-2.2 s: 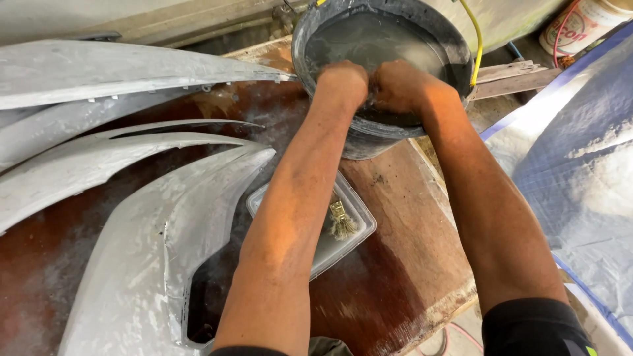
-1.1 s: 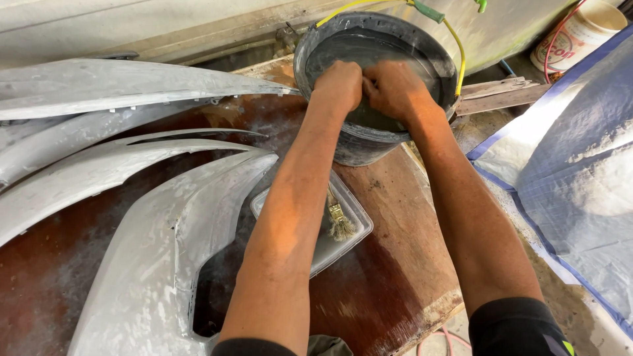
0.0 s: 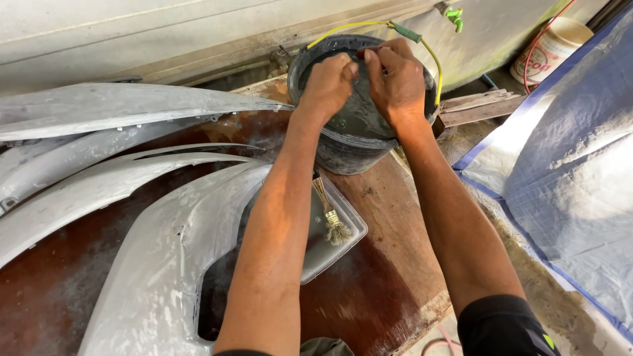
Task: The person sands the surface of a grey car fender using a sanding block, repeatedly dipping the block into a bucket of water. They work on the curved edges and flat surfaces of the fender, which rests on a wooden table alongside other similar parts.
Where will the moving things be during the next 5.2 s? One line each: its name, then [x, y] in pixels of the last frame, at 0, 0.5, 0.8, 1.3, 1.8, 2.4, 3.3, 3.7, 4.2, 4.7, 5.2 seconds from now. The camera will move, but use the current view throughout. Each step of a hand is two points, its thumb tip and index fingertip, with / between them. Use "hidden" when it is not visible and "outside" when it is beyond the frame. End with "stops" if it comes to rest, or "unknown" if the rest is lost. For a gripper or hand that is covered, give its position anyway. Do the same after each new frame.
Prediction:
dark red sanding block: [360, 55] [360, 67] hidden hidden hidden [363, 58] [233, 226] [182, 317] [182, 297] stops
wide grey fender panel: [172, 249] [172, 249] [172, 249] [172, 249] [172, 249] [172, 249] [172, 249] [191, 249] [182, 257] [182, 257] [188, 256]
left hand: [354, 67]/[352, 82] [348, 81]/[355, 86] [350, 94]/[349, 95] [349, 94]/[351, 93] [349, 96]/[349, 95] [354, 55]/[351, 57] [140, 204]/[137, 195] [126, 283]/[133, 268] [129, 297]/[140, 272] [135, 296]/[141, 269] [140, 291]/[149, 269]
right hand: [368, 54]/[367, 61] [371, 67]/[372, 71] [371, 90]/[372, 88] [374, 84]/[373, 84] [371, 78]/[371, 78] [374, 57]/[377, 68] [235, 254]/[229, 239] [194, 329]/[191, 323] [190, 310]/[179, 294] [186, 311]/[174, 296] [186, 310]/[181, 292]

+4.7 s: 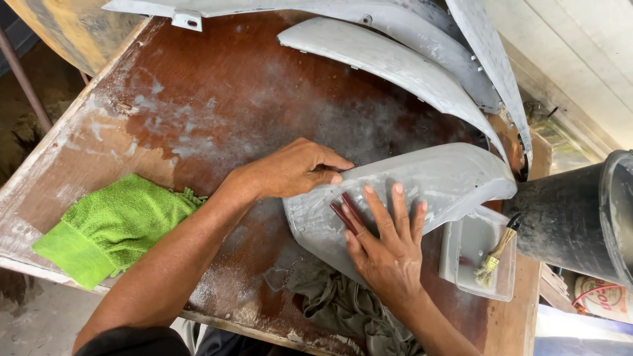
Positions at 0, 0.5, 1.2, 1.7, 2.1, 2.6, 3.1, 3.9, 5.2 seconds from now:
dark red sanding block: [349, 214] [349, 213] [320, 242] [320, 239] [315, 241] [309, 242] [297, 241] [326, 204] [339, 189]
left hand: [333, 181]/[353, 167] [333, 180]/[353, 172] [334, 184]/[348, 170] [335, 185]/[347, 171] [334, 184]/[346, 170] [333, 188]/[345, 173] [332, 189]/[346, 176] [334, 185]/[345, 183] [337, 141]/[340, 172]
right hand: [348, 229]/[348, 209] [349, 229]/[349, 209] [324, 260]/[315, 235] [324, 257]/[316, 231] [320, 260]/[311, 233] [315, 262]/[307, 235] [301, 258]/[288, 231] [322, 213]/[321, 197] [340, 204]/[343, 195]

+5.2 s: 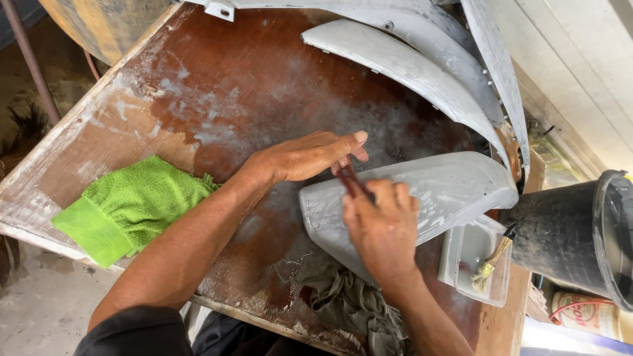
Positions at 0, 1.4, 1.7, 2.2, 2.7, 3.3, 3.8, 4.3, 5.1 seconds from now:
dark red sanding block: [352, 184] [312, 209] [322, 198] [347, 203] [345, 201] [354, 195] [351, 214] [353, 231] [401, 213]
left hand: [360, 134]/[355, 168] [359, 143]/[362, 168] [358, 142]/[357, 173] [359, 143]/[359, 169] [358, 147]/[362, 172] [355, 146]/[361, 171] [358, 163]/[361, 173] [342, 184]/[361, 171] [348, 233]/[365, 169]
right hand: [352, 199]/[355, 191] [309, 228]/[307, 196] [317, 211]/[319, 195] [339, 213]/[338, 198] [340, 211]/[338, 200] [354, 206]/[353, 192] [348, 227]/[350, 213] [349, 242]/[348, 220] [391, 216]/[392, 214]

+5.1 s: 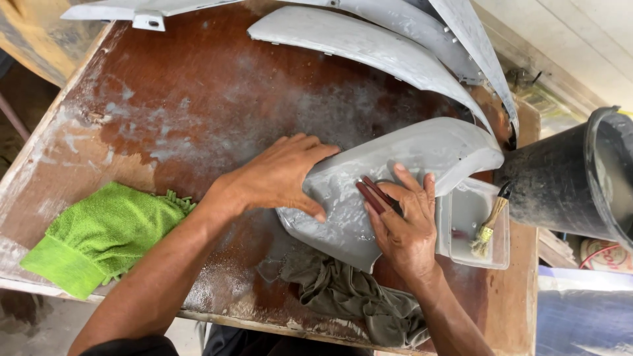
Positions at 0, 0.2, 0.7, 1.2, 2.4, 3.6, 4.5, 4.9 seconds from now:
dark red sanding block: [376, 196] [374, 194] [375, 194] [376, 195] [318, 219] [337, 196] [312, 202] [287, 207]
wide grey fender panel: [384, 180] [388, 178] [395, 176] [397, 177] [398, 178] [390, 184] stops
left hand: [324, 226]/[335, 156] [322, 233]/[337, 152] [328, 217]/[339, 150] [313, 206]/[332, 149] [302, 178]/[327, 159] [301, 176]/[330, 168] [303, 175]/[324, 166] [302, 173]/[323, 167]
right hand: [367, 200]/[367, 198] [367, 200]/[366, 185] [367, 204]/[368, 184] [366, 206]/[369, 184] [317, 238]/[311, 208] [335, 213]/[335, 192] [312, 211]/[308, 195] [288, 223]/[283, 196]

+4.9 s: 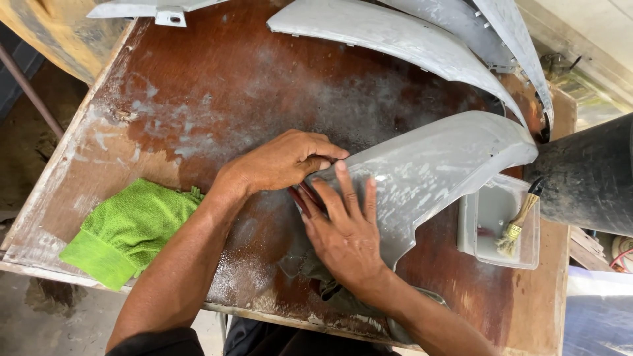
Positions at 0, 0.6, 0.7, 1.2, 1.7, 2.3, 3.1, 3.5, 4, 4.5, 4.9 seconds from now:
dark red sanding block: [307, 199] [313, 197] [312, 211] [317, 223] [326, 222] [358, 212] [341, 213] [358, 188] [334, 180] [327, 181] [359, 165]
wide grey fender panel: [410, 176] [408, 177] [408, 179] [408, 174] [407, 170] [407, 170] [407, 169] [419, 170] [429, 170] [429, 170] [418, 171]
left hand: [321, 164]/[342, 158] [320, 165]/[344, 162] [319, 166]/[343, 159] [321, 173]/[342, 159] [318, 170]/[340, 156] [314, 177]/[338, 156] [317, 179]/[339, 154] [312, 172]/[343, 155] [311, 200]/[344, 146] stops
right hand: [307, 214]/[302, 188] [317, 208]/[300, 185] [317, 224]/[301, 197] [324, 242]/[313, 217] [329, 240]/[321, 215] [356, 219]/[350, 195] [341, 233]/[336, 209] [353, 199]/[352, 174] [329, 201]/[335, 174] [327, 199]/[327, 179] [352, 178]/[353, 157]

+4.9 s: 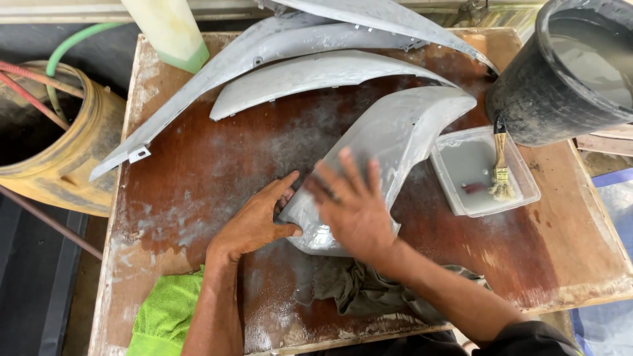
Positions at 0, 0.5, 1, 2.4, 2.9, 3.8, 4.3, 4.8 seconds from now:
dark red sanding block: [316, 187] [310, 202] [373, 134] [358, 182] [371, 152] [364, 204] [365, 216] [368, 215]
wide grey fender panel: [370, 163] [362, 161] [357, 177] [355, 174] [357, 173] [357, 166] stops
left hand: [297, 236]/[296, 176] [297, 238]/[295, 180] [298, 229]/[298, 188] [301, 236]/[295, 195] [310, 209]/[292, 169] [346, 210]/[329, 171] [347, 209]/[332, 169] [345, 207]/[327, 167]
right hand: [318, 199]/[306, 184] [307, 212]/[300, 197] [371, 146]/[376, 153] [356, 195]/[345, 170] [376, 170]/[379, 172] [366, 219]/[359, 199] [366, 230]/[360, 213] [368, 227]/[360, 209]

